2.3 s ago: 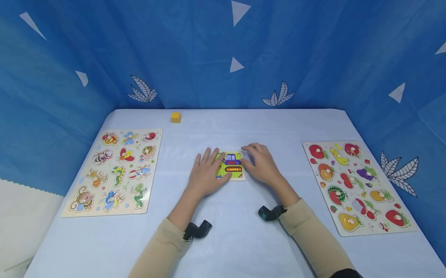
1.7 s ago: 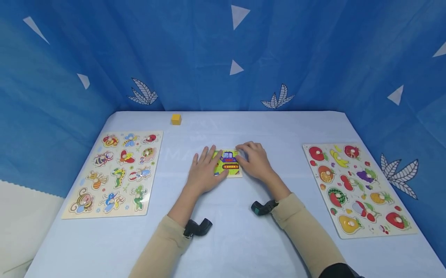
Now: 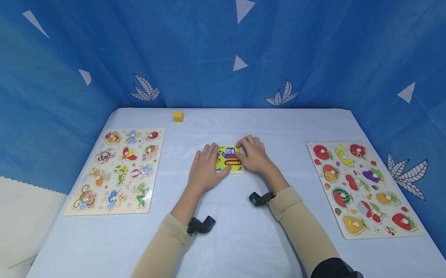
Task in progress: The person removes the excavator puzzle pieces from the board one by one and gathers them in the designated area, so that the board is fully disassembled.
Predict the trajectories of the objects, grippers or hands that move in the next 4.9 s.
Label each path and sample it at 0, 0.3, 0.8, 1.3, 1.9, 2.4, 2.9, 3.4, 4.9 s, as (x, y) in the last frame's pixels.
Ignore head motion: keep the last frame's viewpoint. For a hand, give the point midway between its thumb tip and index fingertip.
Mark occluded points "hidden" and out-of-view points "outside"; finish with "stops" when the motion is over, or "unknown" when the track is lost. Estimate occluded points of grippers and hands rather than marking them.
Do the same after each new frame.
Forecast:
green jigsaw corner piece with excavator arm: (220, 151) (220, 151) (220, 151) (218, 151) (219, 150) (222, 147) (250, 134) (255, 133) (255, 133)
left hand: (223, 156) (220, 156) (216, 155) (213, 155) unknown
right hand: (236, 150) (236, 150) (225, 148) (218, 150) (218, 149) (221, 146) (250, 133) (256, 131) (234, 144)

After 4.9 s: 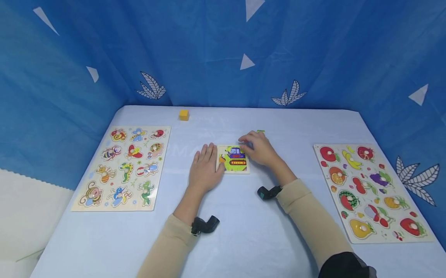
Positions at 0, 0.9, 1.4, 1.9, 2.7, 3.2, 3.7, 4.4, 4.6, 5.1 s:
jigsaw piece with blue cab window: (234, 151) (233, 150) (234, 149) (240, 145) (267, 135) (279, 133) stops
right hand: (239, 144) (233, 149) (233, 148) (239, 144) (269, 134) (281, 131) (281, 131) (279, 132) (276, 131) (243, 145)

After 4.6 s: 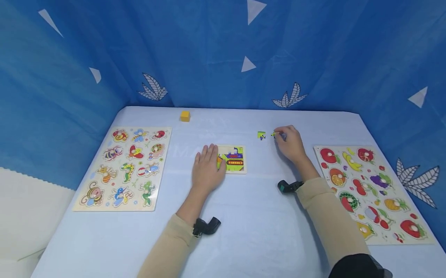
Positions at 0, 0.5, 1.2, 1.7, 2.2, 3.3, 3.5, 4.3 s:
right hand: (276, 133) (244, 146) (238, 151) (236, 151) (234, 153) (236, 157) stops

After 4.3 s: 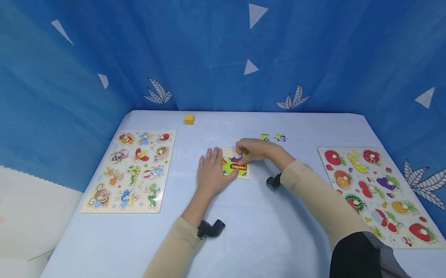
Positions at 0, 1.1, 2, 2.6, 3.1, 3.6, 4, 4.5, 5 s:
green jigsaw corner piece with blue edge: (244, 154) (242, 153) (285, 138) (302, 136) stops
right hand: (239, 160) (236, 156) (281, 138) (299, 136) (299, 135) (299, 137) (290, 133) (249, 151) (241, 157)

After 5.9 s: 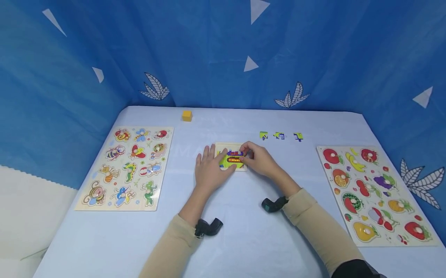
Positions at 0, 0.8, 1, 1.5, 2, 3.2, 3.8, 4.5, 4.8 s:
purple and orange jigsaw edge piece: (240, 155) (240, 156) (240, 155) (244, 154) (276, 154) (299, 153) stops
right hand: (240, 156) (239, 156) (240, 156) (246, 154) (279, 153) (300, 154) (279, 150) (238, 152) (230, 155)

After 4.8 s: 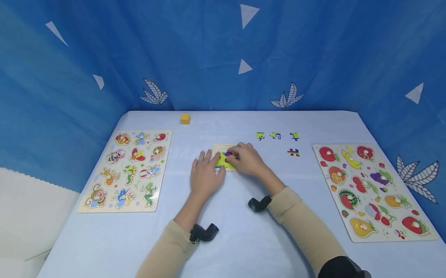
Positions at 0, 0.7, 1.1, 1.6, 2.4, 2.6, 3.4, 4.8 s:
purple and green jigsaw center piece: (227, 155) (227, 154) (227, 153) (227, 153) (227, 154) (230, 151) (270, 151) (279, 150)
right hand: (227, 155) (226, 154) (226, 152) (226, 152) (225, 153) (228, 149) (268, 150) (278, 149)

